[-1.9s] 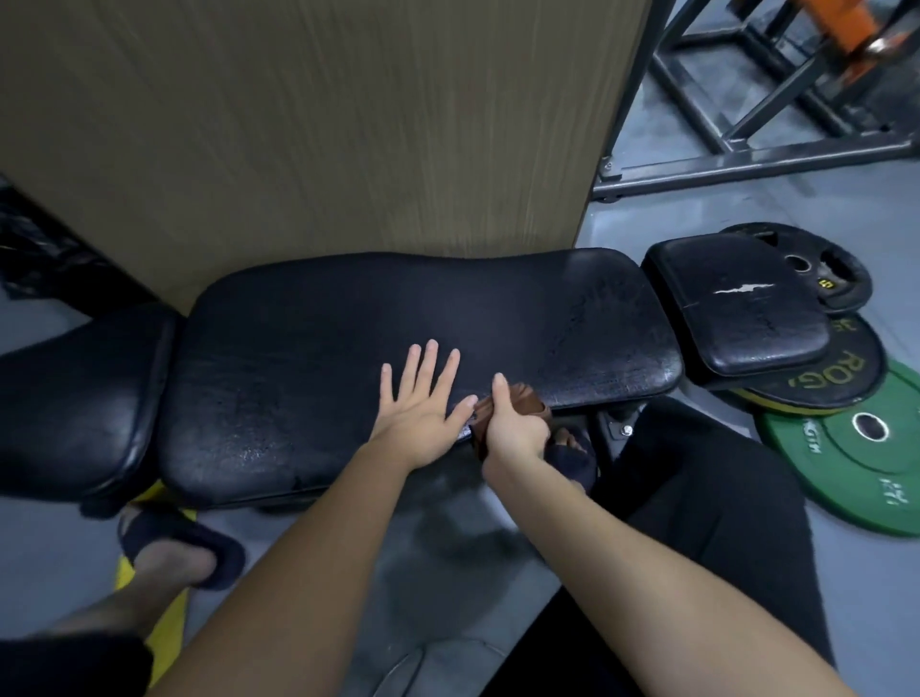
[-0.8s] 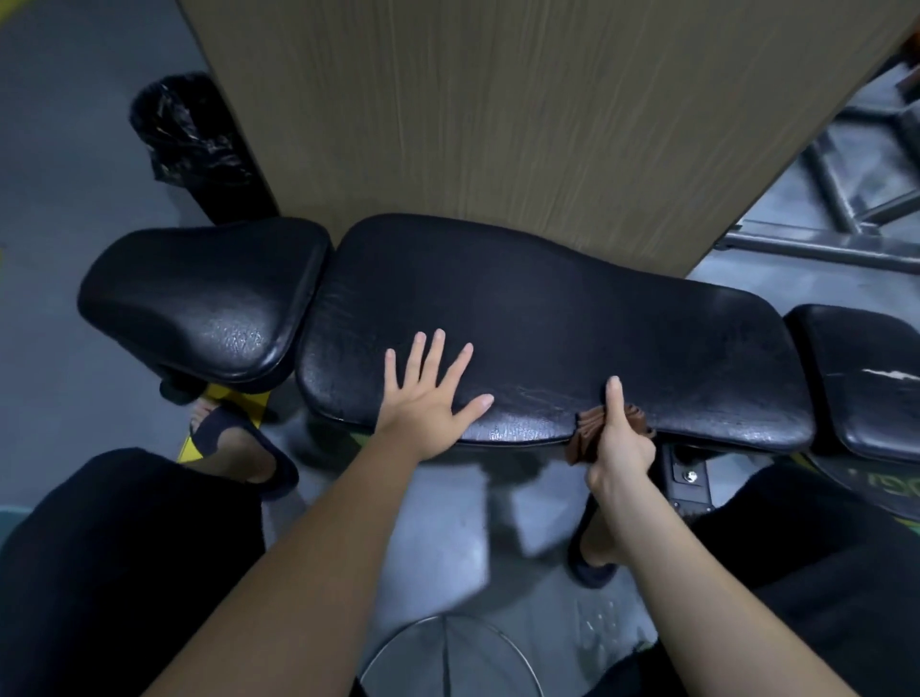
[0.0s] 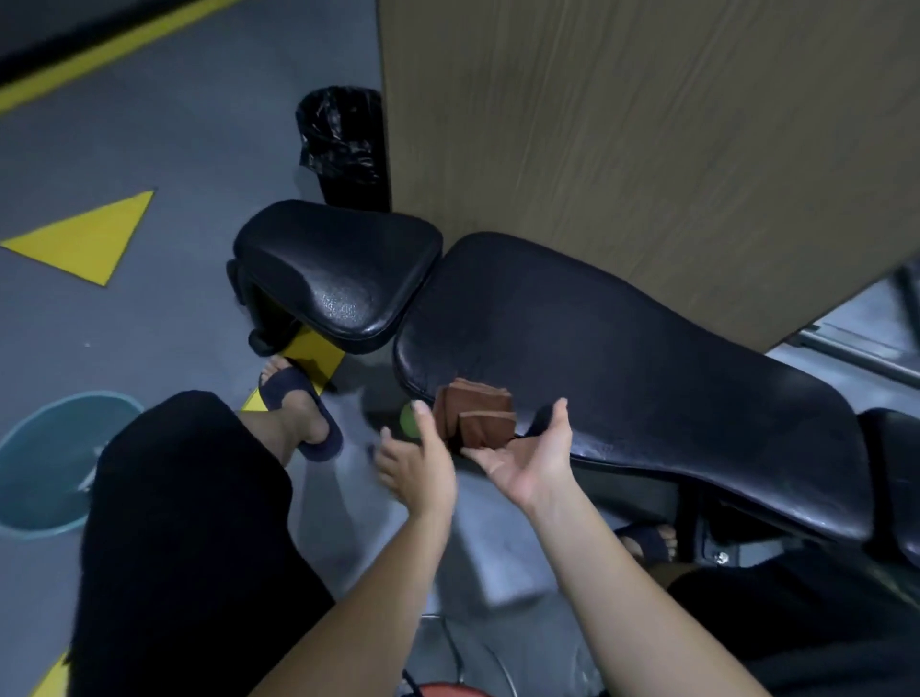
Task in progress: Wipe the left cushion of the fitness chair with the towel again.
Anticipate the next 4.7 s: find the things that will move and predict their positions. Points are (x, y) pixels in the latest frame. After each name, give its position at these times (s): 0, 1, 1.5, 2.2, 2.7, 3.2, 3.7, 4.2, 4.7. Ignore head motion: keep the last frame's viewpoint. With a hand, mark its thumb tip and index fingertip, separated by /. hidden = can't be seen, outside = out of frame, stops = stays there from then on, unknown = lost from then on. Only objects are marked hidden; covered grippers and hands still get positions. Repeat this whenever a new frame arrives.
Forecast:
brown towel: (476, 412) (406, 357) (422, 373) (404, 360) (342, 331) (286, 279) (347, 315) (327, 309) (309, 315)
left hand: (419, 406)/(390, 432) (432, 328)/(423, 354) (447, 348)/(428, 380) (419, 335)/(419, 363) (338, 292)/(329, 338) (290, 234)/(261, 284) (356, 280)/(273, 322) (329, 270)/(239, 285) (251, 279)/(264, 318)
right hand: (554, 389)/(475, 414) (531, 388)/(556, 360) (530, 388)/(555, 359) (531, 391)/(555, 361) (406, 321)/(428, 298) stops

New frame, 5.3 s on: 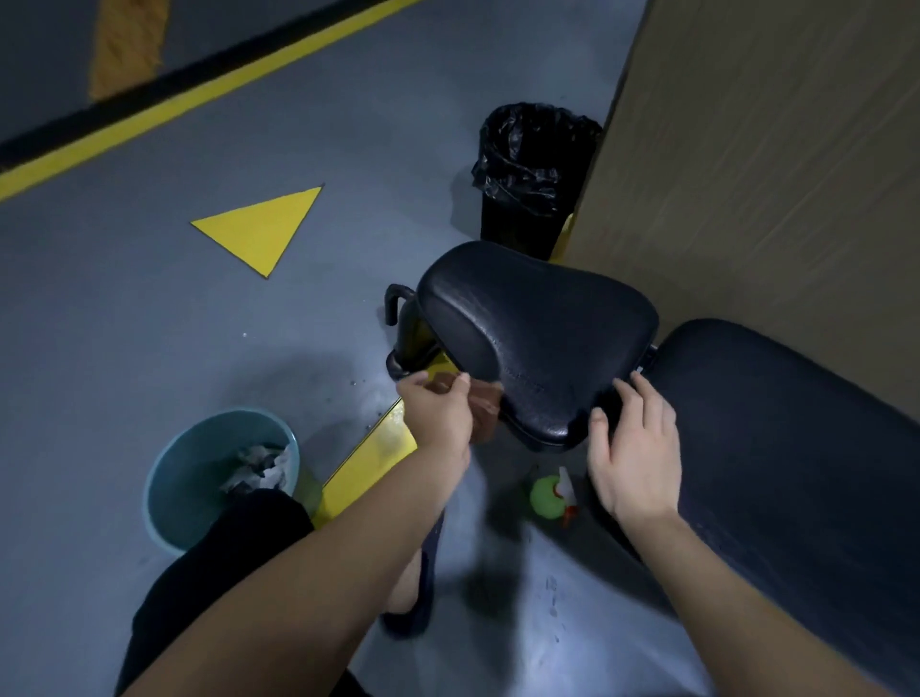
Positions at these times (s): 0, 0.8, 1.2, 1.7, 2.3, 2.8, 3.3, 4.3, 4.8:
brown towel: (477, 404) (454, 315) (439, 288) (500, 235) (425, 268) (534, 251) (606, 284) (634, 309) (751, 334)
left hand: (462, 375)/(429, 376) (446, 271)/(397, 277) (453, 254)/(419, 270) (517, 234)/(505, 198) (519, 233)/(480, 242) (614, 279)/(582, 286) (721, 316)/(677, 325) (730, 292)/(680, 325) (885, 352)/(848, 353)
right hand: (603, 411)/(622, 386) (548, 350)/(569, 325) (546, 350)/(568, 324) (546, 351)/(567, 326) (547, 345)/(559, 327) (683, 394)/(704, 360) (691, 392)/(705, 361) (834, 485)/(840, 453) (837, 486)/(837, 455)

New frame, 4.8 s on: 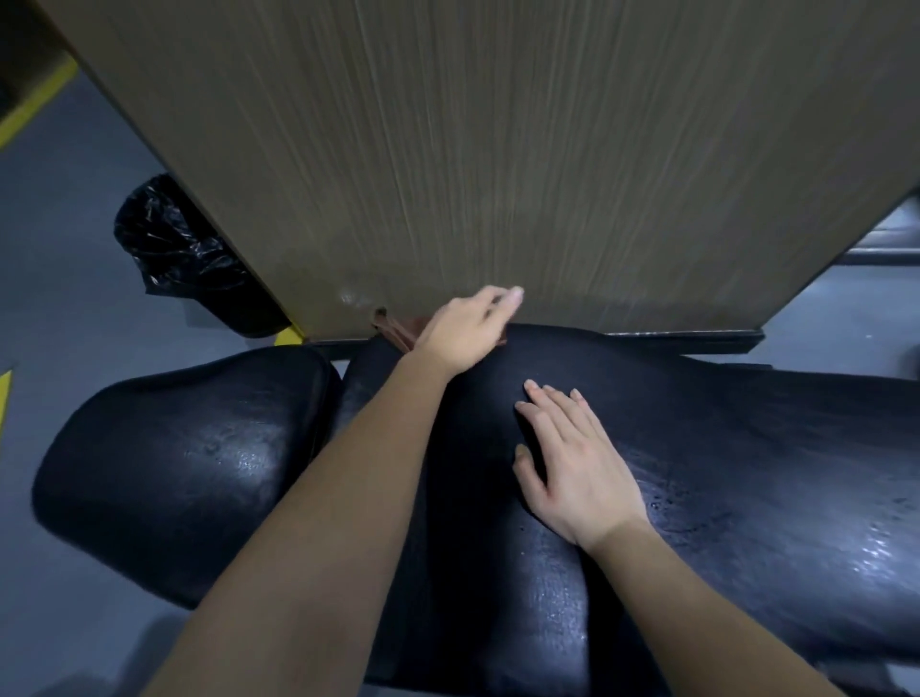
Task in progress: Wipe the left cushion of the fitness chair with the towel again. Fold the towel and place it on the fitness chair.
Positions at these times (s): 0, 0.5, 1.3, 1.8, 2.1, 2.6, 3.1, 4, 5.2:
brown towel: (410, 332) (414, 354) (489, 348) (739, 391) (674, 380) (799, 395) (731, 392) (908, 414) outside
left hand: (509, 290)/(504, 295) (462, 323)/(440, 319) (537, 332)/(500, 325) (813, 399)/(751, 373) (728, 380)/(685, 359) (869, 388)/(802, 375) (787, 395)/(728, 368) outside outside
right hand: (525, 451)/(524, 410) (671, 495)/(677, 426) (806, 552)/(798, 472) (841, 545)/(825, 477) (919, 569)/(907, 496) outside outside outside outside

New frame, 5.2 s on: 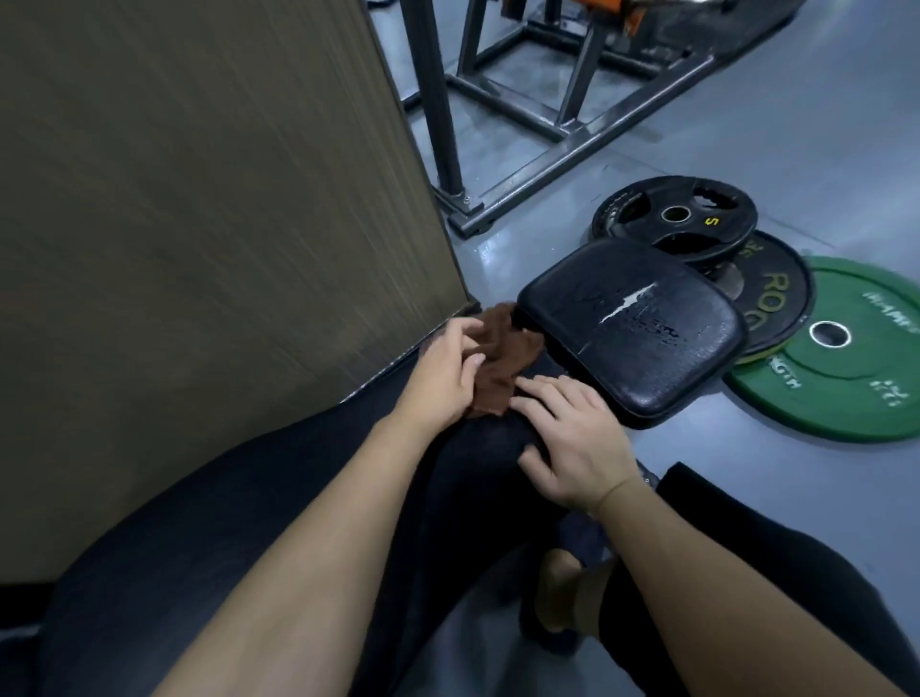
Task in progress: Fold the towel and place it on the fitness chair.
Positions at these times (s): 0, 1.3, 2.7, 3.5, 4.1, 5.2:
brown towel: (497, 359) (302, 556) outside (226, 672) (224, 650) outside
left hand: (475, 358)/(478, 330) (301, 673)/(298, 669) outside (134, 638)/(129, 642) outside/(222, 685) outside
right hand: (528, 451)/(517, 404) (405, 610)/(415, 599) outside (224, 571)/(241, 576) (285, 688)/(289, 634) outside

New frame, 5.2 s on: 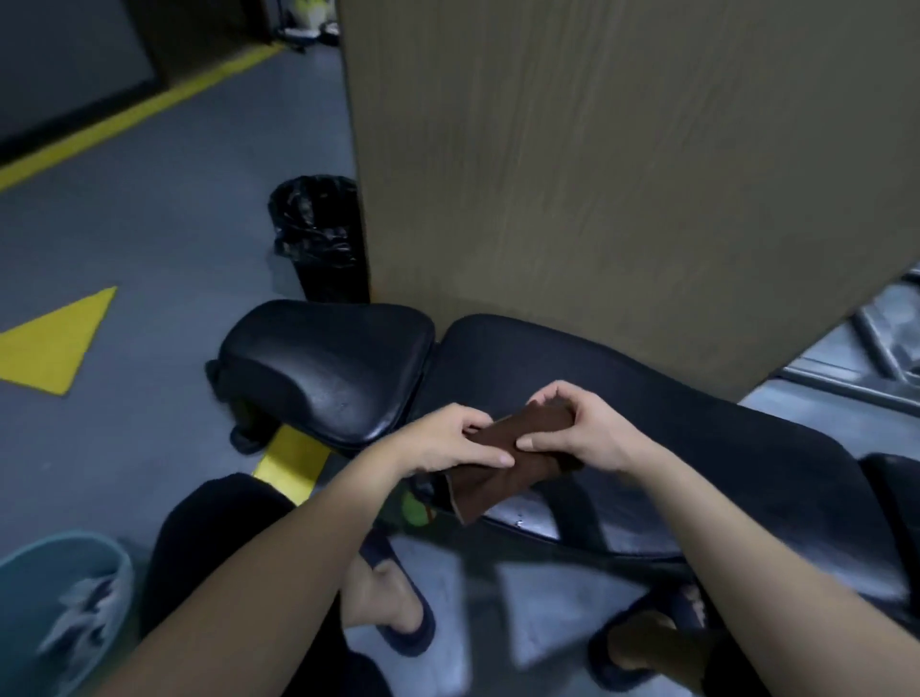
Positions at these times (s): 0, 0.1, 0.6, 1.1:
brown towel: (503, 460) (459, 431) (269, 360) (260, 321)
left hand: (510, 460)/(502, 453) (455, 423)/(451, 421) (247, 365)/(226, 341) (296, 315)/(296, 294)
right hand: (521, 447)/(533, 415) (468, 414)/(480, 383) (368, 363)/(380, 335) (400, 357)/(407, 339)

